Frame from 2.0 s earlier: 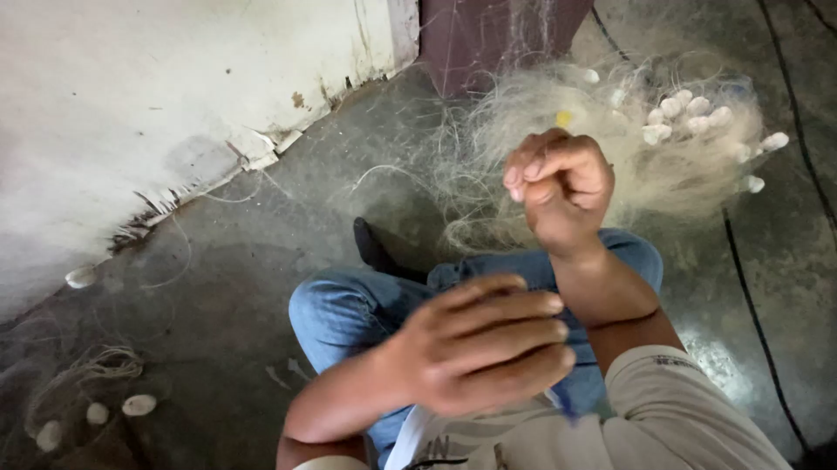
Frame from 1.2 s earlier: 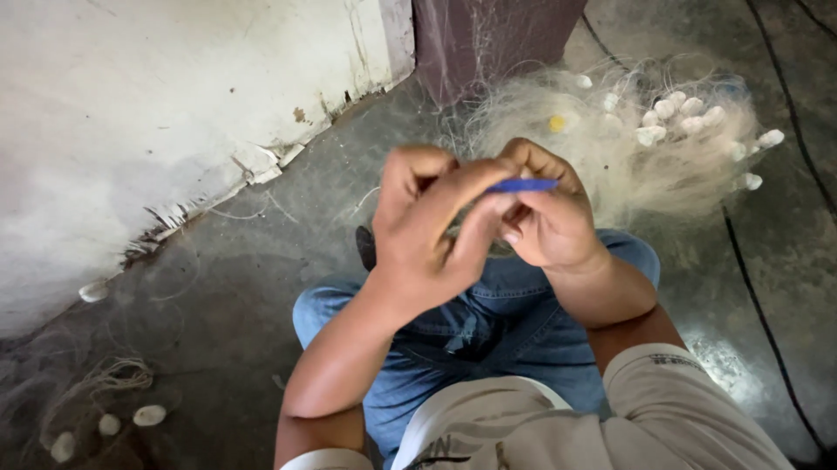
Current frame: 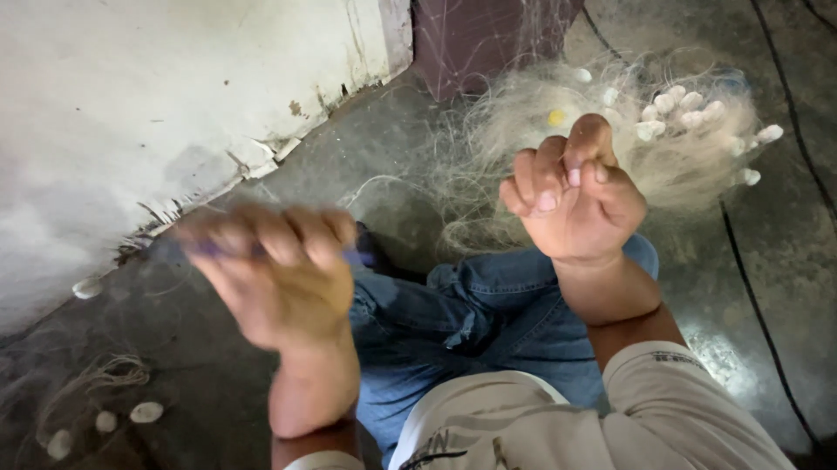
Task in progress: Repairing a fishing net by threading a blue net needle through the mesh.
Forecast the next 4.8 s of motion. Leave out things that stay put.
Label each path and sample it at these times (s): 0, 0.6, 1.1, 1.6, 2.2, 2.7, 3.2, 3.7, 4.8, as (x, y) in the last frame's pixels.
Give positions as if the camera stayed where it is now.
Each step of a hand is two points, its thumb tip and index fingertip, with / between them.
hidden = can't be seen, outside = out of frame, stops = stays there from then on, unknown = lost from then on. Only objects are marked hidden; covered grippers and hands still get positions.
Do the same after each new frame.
blue net needle: (262, 251) (501, 372) (328, 356) (250, 324) (237, 290) (441, 158) (413, 202) (438, 216) (414, 213)
translucent fishing net with white floats: (547, 128) (551, 131) (551, 123) (551, 124) (558, 121) (545, 115) (531, 122) (512, 137) (517, 138)
left hand: (176, 248)/(257, 265) (494, 337)/(486, 310) (334, 322)/(352, 325) (259, 313)/(288, 307) (243, 286)/(274, 284) (427, 160)/(445, 153) (404, 203)/(424, 198) (430, 218)/(450, 208) (405, 217)/(425, 210)
right hand: (584, 172)/(573, 166) (539, 185)/(530, 182) (525, 145)/(544, 149) (524, 143)/(515, 146) (543, 145)/(532, 148) (592, 127)/(579, 125) (541, 114)/(535, 104) (498, 179)/(526, 148) (530, 153)/(573, 146)

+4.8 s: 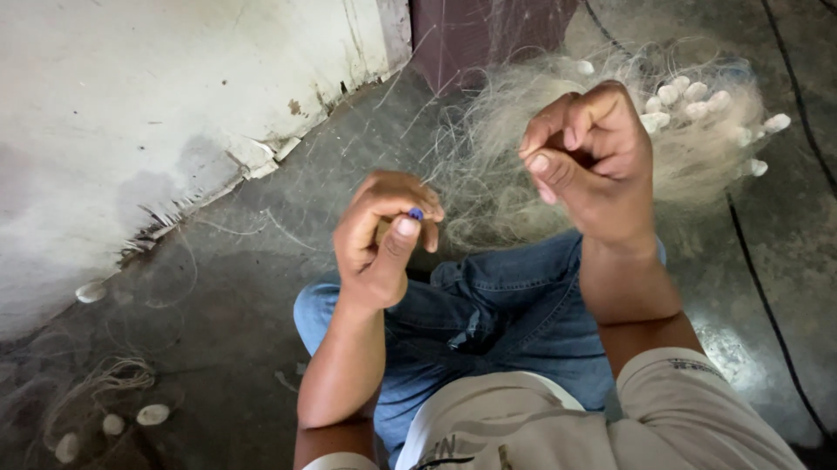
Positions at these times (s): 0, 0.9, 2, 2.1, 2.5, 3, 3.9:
blue net needle: (415, 214) (435, 211) (387, 188) (392, 191) (371, 242) (479, 207) (392, 228)
translucent fishing net with white floats: (517, 137) (521, 130) (532, 127) (531, 126) (539, 125) (533, 126) (515, 127)
left hand: (406, 219)/(425, 211) (426, 215)/(447, 200) (385, 201)/(398, 194) (390, 202)/(399, 196) (366, 243)/(379, 228) (453, 212)/(464, 196) (386, 238)/(410, 213)
right hand: (530, 152)/(573, 144) (555, 175)/(590, 146) (569, 163)/(592, 146) (571, 162)/(593, 141) (554, 163)/(577, 151) (557, 166)/(578, 158) (547, 146)/(534, 151)

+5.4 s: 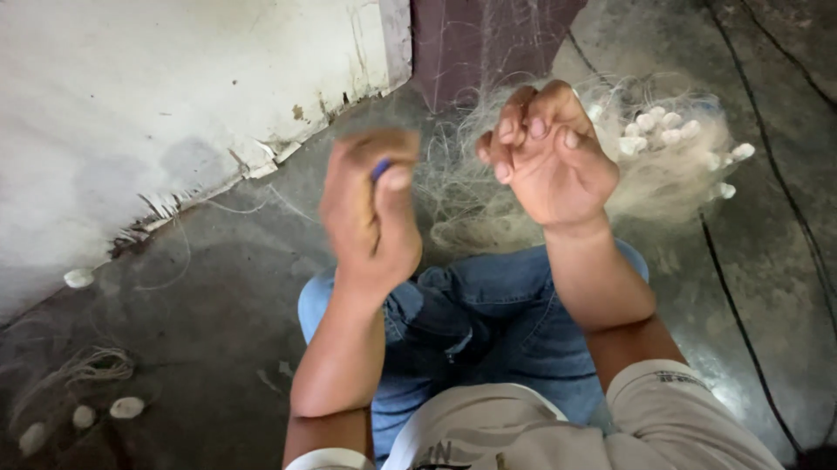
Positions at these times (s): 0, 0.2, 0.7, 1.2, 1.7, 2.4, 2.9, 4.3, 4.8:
blue net needle: (381, 170) (426, 131) (381, 100) (344, 144) (361, 162) (400, 140) (417, 148) (440, 159) (417, 171)
translucent fishing net with white floats: (504, 137) (513, 120) (482, 76) (458, 68) (476, 78) (452, 86) stops
left hand: (396, 174)/(414, 156) (439, 140)/(464, 132) (391, 96)/(408, 113) (353, 134)/(373, 134) (375, 154)/(394, 152) (405, 127)/(406, 97) (395, 139)/(417, 102) (419, 139)/(452, 114) (413, 146)/(434, 124)
right hand: (552, 137)/(538, 138) (562, 120)/(547, 128) (502, 68)/(496, 76) (498, 57)/(488, 59) (526, 68)/(517, 64) (521, 92)/(502, 77) (523, 99)/(498, 85) (476, 118)/(490, 87) (475, 108)/(492, 82)

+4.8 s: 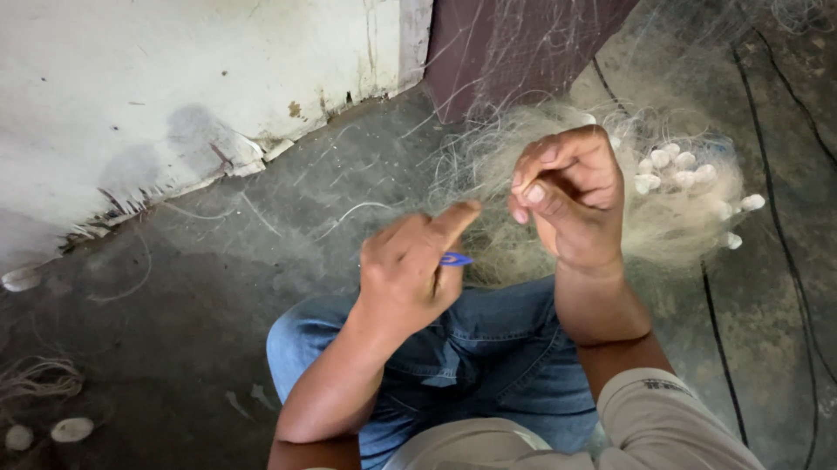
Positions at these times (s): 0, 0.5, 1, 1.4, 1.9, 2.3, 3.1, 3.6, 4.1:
blue net needle: (452, 260) (426, 263) (420, 261) (390, 260) (461, 323) outside (549, 262) (560, 436) (489, 205)
translucent fishing net with white floats: (510, 163) (515, 156) (522, 153) (524, 150) (542, 154) (564, 156) (564, 172) (563, 178) (572, 171)
left hand: (449, 227)/(480, 208) (438, 233)/(461, 229) (435, 225)/(458, 223) (424, 257)/(415, 220) (454, 296)/(465, 283) (516, 423)/(521, 424) (546, 292)/(542, 267) (556, 393)/(513, 378) (463, 216)/(505, 194)
right hand: (528, 188)/(550, 160) (539, 186)/(562, 156) (541, 190)/(565, 164) (542, 195)/(562, 168) (545, 206)/(560, 191) (558, 219)/(570, 204) (542, 257)/(547, 226) (498, 243)/(544, 216) (549, 217)/(564, 213)

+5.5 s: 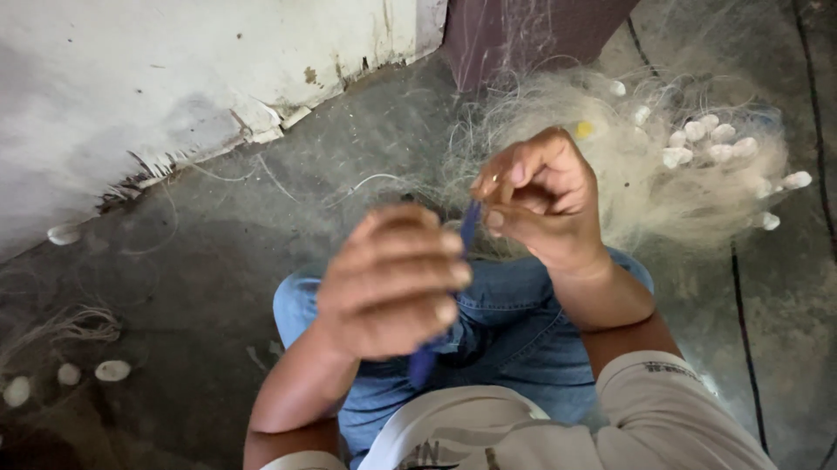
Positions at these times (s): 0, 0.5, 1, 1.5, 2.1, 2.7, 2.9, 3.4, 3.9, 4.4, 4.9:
blue net needle: (447, 290) (352, 295) (390, 373) (506, 311) (415, 317) (423, 371) (500, 382) (455, 205) (481, 204) (437, 248) (248, 302)
left hand: (456, 326)/(455, 310) (341, 301)/(344, 282) (399, 422)/(407, 364) (483, 305)/(465, 298) (421, 307)/(451, 284) (443, 370)/(483, 324) (506, 391)/(542, 336) (430, 204)/(441, 198) (462, 210)/(476, 207) (468, 230)/(451, 216) (300, 270)/(304, 247)
right hand: (483, 209)/(518, 181) (488, 199)/(523, 176) (479, 207)/(520, 181) (522, 167)/(560, 162) (538, 155)/(587, 143) (527, 165)/(581, 150) (497, 199)/(565, 161) (545, 160)/(558, 155) (520, 194)/(534, 183) (514, 163)/(534, 162) (524, 170)/(546, 163)

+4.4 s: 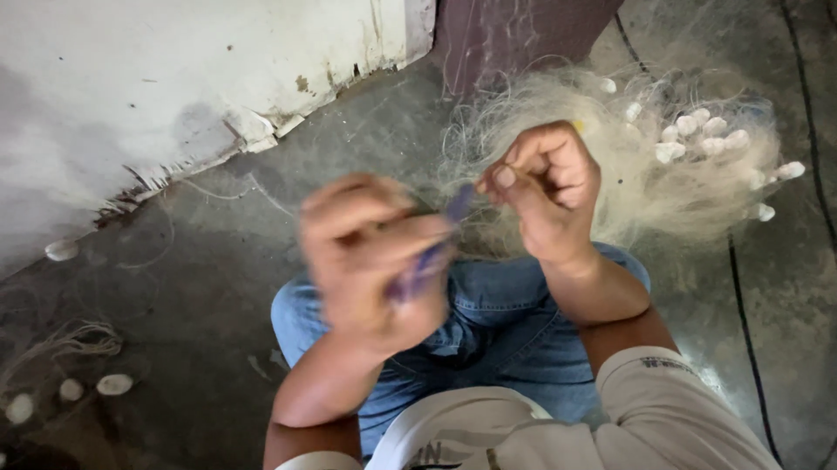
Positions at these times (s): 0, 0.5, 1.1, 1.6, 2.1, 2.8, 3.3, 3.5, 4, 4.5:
blue net needle: (429, 251) (246, 312) (341, 257) (531, 357) (484, 195) (427, 446) (463, 440) (476, 437) (504, 432) (504, 432)
translucent fishing net with white floats: (543, 124) (531, 124) (530, 126) (530, 123) (541, 124) (555, 122) (543, 132) (543, 136) (545, 156) (541, 160)
left hand: (450, 232)/(432, 219) (286, 277)/(289, 255) (320, 223)/(337, 211) (505, 339)/(532, 310) (449, 204)/(470, 192) (423, 429)/(482, 399) (317, 441)/(403, 448) outside (479, 432)/(443, 411) (460, 363)/(453, 361)
right hand: (498, 164)/(518, 162) (507, 171)/(529, 163) (519, 172)/(543, 163) (498, 238)/(541, 180) (554, 218)/(554, 172) (532, 179)/(543, 157) (506, 141)/(541, 130) (511, 141)/(540, 128) (582, 147)/(570, 138) (545, 133)/(526, 134)

